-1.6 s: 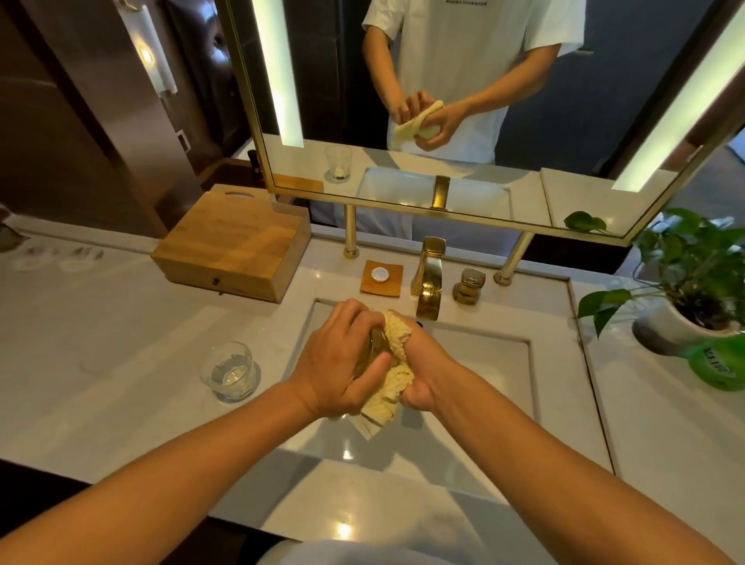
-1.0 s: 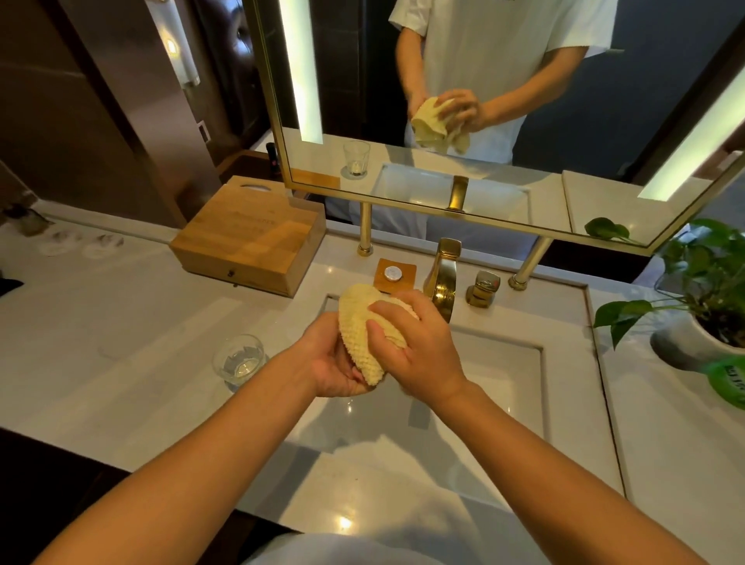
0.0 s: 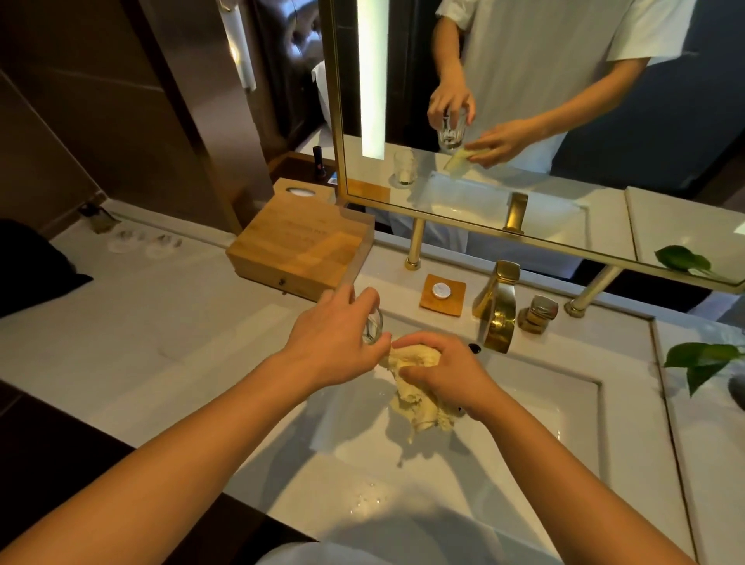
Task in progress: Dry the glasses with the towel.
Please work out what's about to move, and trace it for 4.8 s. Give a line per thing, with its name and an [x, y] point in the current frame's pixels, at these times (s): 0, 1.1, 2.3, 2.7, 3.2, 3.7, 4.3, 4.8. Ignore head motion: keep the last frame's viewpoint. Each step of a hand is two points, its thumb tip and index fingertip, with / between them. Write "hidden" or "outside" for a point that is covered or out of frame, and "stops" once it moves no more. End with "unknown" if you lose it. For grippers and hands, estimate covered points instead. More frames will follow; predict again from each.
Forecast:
yellow towel: [417, 390] [369, 346] [372, 370] [397, 368] [439, 405] [470, 386] [465, 385] [442, 411]
clear drinking glass: [370, 324] [269, 301] [261, 319] stops
clear drinking glass: [290, 373] [290, 373] [301, 376] [357, 372] [395, 371] [403, 374] [402, 363] [409, 393]
left hand: [391, 331]/[376, 306] [289, 309]/[279, 290] [302, 403]/[314, 353] [368, 413]/[370, 339] [416, 394]/[397, 342] [404, 391]/[413, 339] [384, 381]/[405, 338] [404, 446]/[424, 405]
right hand: [401, 369]/[392, 344] [362, 345]/[363, 323] [371, 355]/[384, 338] [397, 353]/[395, 336] [442, 365]/[419, 351] [473, 356]/[459, 339] [484, 347]/[464, 340] [450, 475]/[444, 454]

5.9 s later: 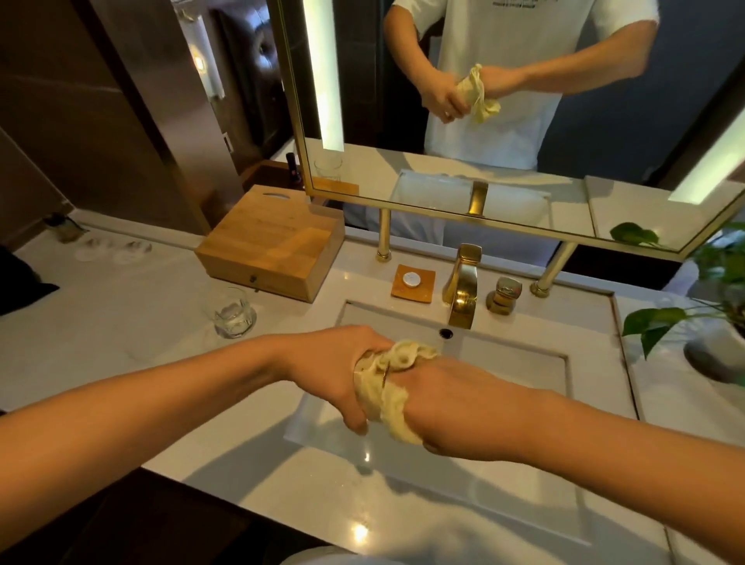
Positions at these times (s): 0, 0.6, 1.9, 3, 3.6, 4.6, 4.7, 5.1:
yellow towel: [389, 384] [381, 380] [400, 370] [437, 391] [451, 387] [442, 320] [445, 339] [447, 377]
clear drinking glass: [370, 382] [377, 362] [377, 372] [409, 351] [443, 350] [406, 355] [418, 354] [423, 361]
left hand: [364, 430]/[395, 394] [390, 364]/[390, 329] [382, 416]/[396, 369] [438, 393]/[415, 325] [479, 383]/[442, 286] [410, 303]/[420, 318] [416, 306]/[415, 313] [428, 353]/[427, 330]
right hand: [402, 415]/[376, 409] [379, 388]/[360, 341] [397, 418]/[392, 413] [444, 337]/[402, 335] [449, 338]/[411, 337] [428, 318]/[417, 308] [436, 308]/[419, 314] [417, 311]/[395, 327]

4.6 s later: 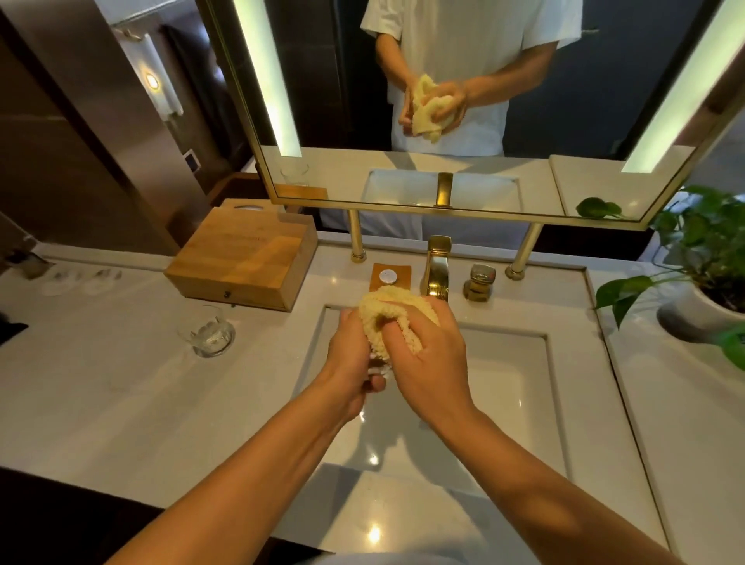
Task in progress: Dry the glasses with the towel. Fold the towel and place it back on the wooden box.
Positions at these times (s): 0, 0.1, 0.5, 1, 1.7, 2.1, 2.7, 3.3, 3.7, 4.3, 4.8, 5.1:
yellow towel: [391, 317] [401, 334] [408, 368] [396, 339] [317, 419] [303, 464] [328, 438] stops
clear drinking glass: [377, 354] [389, 352] [394, 358] [355, 366] [274, 358] [251, 347] [212, 343] [161, 354] [164, 374] [181, 372] stops
left hand: [376, 301]/[389, 316] [381, 304]/[381, 311] [395, 350]/[393, 327] [362, 340]/[378, 358] [295, 354]/[278, 344] [267, 346]/[259, 333] [224, 345]/[225, 329] [154, 386]/[165, 317] [158, 404]/[155, 347] [171, 397]/[174, 350] [237, 399]/[239, 394] [312, 433]/[329, 421]
right hand: [394, 315]/[383, 305] [402, 304]/[387, 312] [383, 309]/[365, 328] [391, 356]/[383, 332] [304, 420]/[296, 403] [281, 488]/[285, 438] [226, 374]/[236, 346] [147, 382]/[172, 337] [149, 402]/[172, 355] [175, 396]/[194, 360] [324, 393]/[324, 380] [371, 434]/[368, 420]

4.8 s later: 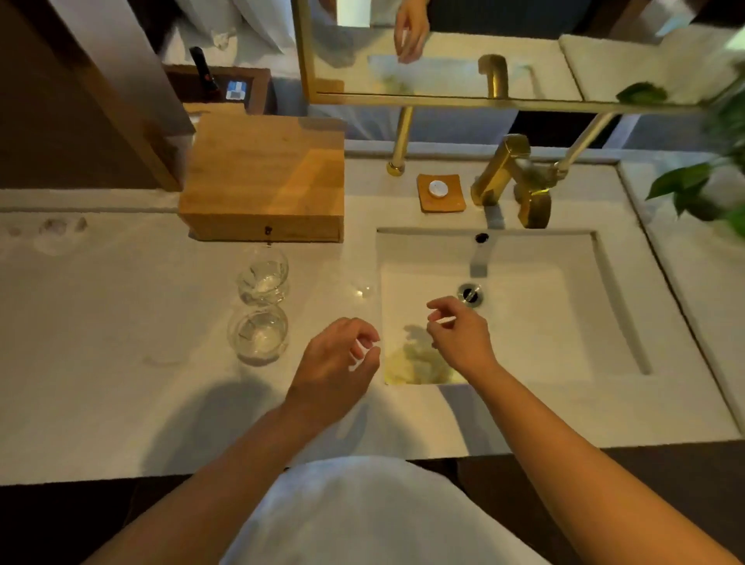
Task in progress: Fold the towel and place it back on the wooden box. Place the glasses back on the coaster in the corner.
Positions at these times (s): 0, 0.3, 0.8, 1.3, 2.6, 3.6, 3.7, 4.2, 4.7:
yellow towel: [417, 363] [417, 363] [443, 359] [451, 309] [264, 172] [272, 166] stops
left hand: [373, 346]/[375, 341] [422, 363]/[433, 348] [430, 359]/[419, 357] [415, 266]/[427, 266] [215, 127]/[208, 120] [232, 219]/[235, 214] [233, 237]/[231, 237] [295, 339]/[257, 292] [295, 338]/[246, 304]
right hand: [431, 323]/[425, 310] [474, 351]/[463, 339] [452, 367]/[437, 339] [465, 299]/[459, 303] [301, 126]/[317, 118] [292, 215]/[289, 211] [295, 245]/[285, 231] [278, 293]/[221, 242] [267, 311]/[237, 265]

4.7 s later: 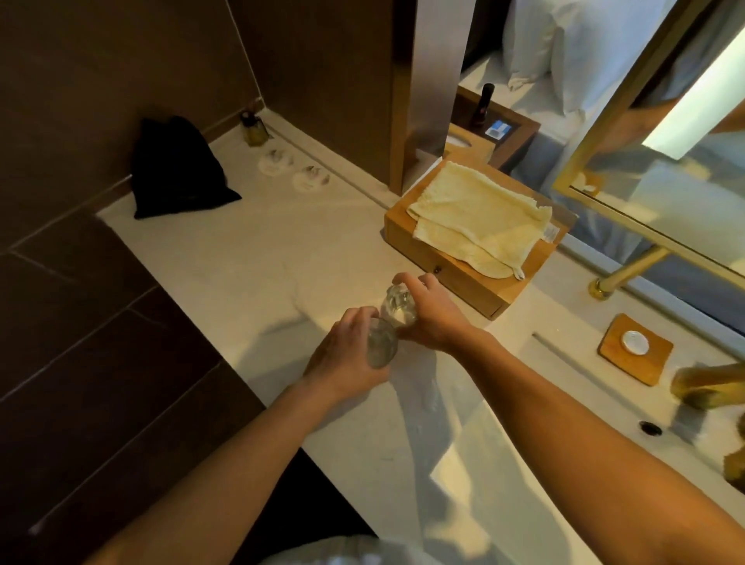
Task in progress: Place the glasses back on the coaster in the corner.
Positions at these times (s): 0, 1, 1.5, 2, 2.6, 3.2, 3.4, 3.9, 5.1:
clear drinking glass: [400, 305] [420, 325] [426, 302] [370, 255] [300, 155] [313, 152] [310, 163] [313, 178] [319, 174]
clear drinking glass: [378, 341] [350, 326] [339, 294] [291, 241] [242, 139] [262, 138] [269, 150] [279, 160] [283, 155]
left hand: [390, 369]/[377, 314] [375, 351]/[348, 325] [365, 327]/[335, 283] [304, 258]/[278, 226] [238, 138]/[236, 123] [246, 141]/[261, 116] [253, 151]/[272, 127] [263, 156]/[283, 136] [265, 144]/[292, 136]
right hand: [387, 331]/[393, 280] [393, 345]/[423, 313] [393, 332]/[423, 287] [334, 266]/[362, 234] [280, 129]/[300, 134] [284, 147]/[303, 128] [283, 166]/[295, 135] [290, 173]/[303, 145] [295, 175]/[315, 136]

